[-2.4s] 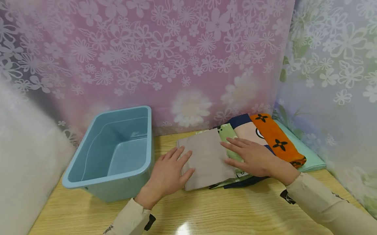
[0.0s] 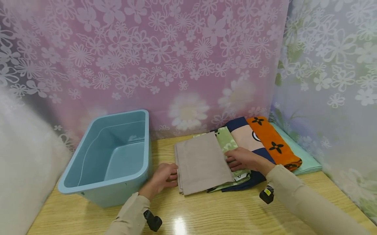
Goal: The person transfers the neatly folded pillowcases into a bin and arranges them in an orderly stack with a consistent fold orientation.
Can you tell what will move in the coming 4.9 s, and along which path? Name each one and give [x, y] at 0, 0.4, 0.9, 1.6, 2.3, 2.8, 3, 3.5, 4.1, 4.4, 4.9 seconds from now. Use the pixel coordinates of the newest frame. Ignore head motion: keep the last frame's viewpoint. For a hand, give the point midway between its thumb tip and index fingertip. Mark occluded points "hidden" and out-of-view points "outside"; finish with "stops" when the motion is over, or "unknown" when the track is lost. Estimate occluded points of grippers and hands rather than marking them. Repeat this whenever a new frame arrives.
beige folded pillowcase: [203, 163] [203, 163] [203, 163] [203, 162] [202, 162] [202, 162] [201, 163] [201, 161] [200, 158] [203, 155] [204, 145]
left hand: [181, 167] [182, 169] [184, 168] [186, 164] [188, 165] [186, 162] [185, 161] [185, 160] [184, 155] [187, 151] [185, 139]
right hand: [229, 154] [228, 157] [228, 158] [227, 159] [224, 159] [224, 160] [224, 158] [222, 151] [221, 145] [223, 140] [224, 128]

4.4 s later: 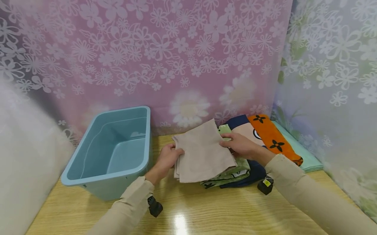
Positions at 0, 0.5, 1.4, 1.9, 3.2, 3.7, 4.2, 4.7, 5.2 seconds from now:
beige folded pillowcase: [203, 152] [204, 142] [178, 130] [161, 128] [133, 131] [125, 136] [115, 141] [114, 143] [113, 144]
left hand: [187, 148] [185, 135] [161, 121] [146, 120] [120, 124] [114, 128] [105, 133] stops
right hand: [223, 137] [224, 125] [204, 114] [187, 113] [158, 118] [149, 122] [142, 127] [139, 126] [139, 131]

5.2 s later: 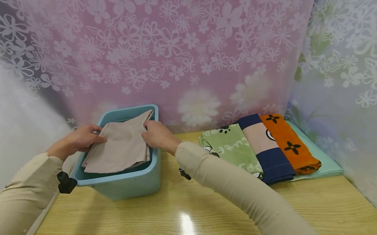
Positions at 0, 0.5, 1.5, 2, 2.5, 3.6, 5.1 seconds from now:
beige folded pillowcase: [121, 145] [121, 144] [132, 156] stops
left hand: [112, 136] [112, 134] [122, 135] [138, 132] [165, 137] [204, 157] [206, 152]
right hand: [148, 132] [146, 130] [150, 136] [174, 131] [201, 136] [238, 146] [252, 138]

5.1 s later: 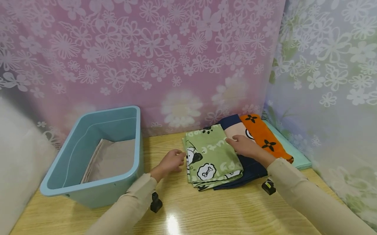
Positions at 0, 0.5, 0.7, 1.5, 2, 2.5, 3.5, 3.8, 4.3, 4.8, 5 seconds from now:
green cartoon-print pillowcase: [211, 155] [211, 155] [211, 155] [211, 153] [211, 154] [211, 154] [210, 152] [210, 151] [203, 149] [189, 148] [182, 145]
left hand: [189, 152] [189, 152] [192, 155] [195, 153] [196, 152] [194, 152] [192, 144] [189, 140] [177, 135] [163, 127] [157, 126]
right hand: [233, 138] [234, 140] [233, 146] [231, 149] [229, 150] [228, 145] [229, 141] [227, 137] [224, 131] [212, 126] [206, 125]

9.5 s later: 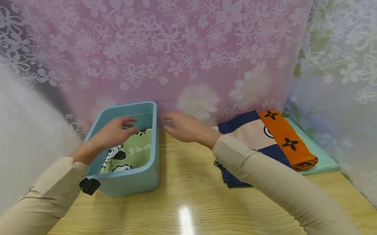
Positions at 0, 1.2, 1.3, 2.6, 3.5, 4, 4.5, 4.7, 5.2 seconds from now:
left hand: [143, 124] [198, 143] [200, 144] [223, 152] [221, 151] [221, 151] [228, 153] [231, 153] [232, 154]
right hand: [167, 123] [230, 132] [231, 132] [259, 137] [272, 131] [271, 138] stops

